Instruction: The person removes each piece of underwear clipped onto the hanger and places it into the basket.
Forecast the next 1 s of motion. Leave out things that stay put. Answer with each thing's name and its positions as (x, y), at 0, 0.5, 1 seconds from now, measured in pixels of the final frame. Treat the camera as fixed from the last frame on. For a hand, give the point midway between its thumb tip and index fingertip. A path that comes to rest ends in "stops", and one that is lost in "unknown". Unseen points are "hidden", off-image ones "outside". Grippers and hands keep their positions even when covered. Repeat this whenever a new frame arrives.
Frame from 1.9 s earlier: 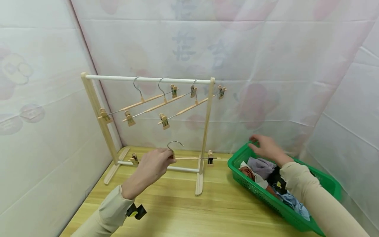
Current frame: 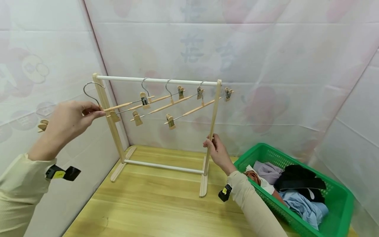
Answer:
wooden clip hanger: (101, 111) (97, 102) (108, 95)
left hand: (103, 114) (98, 105) (109, 96)

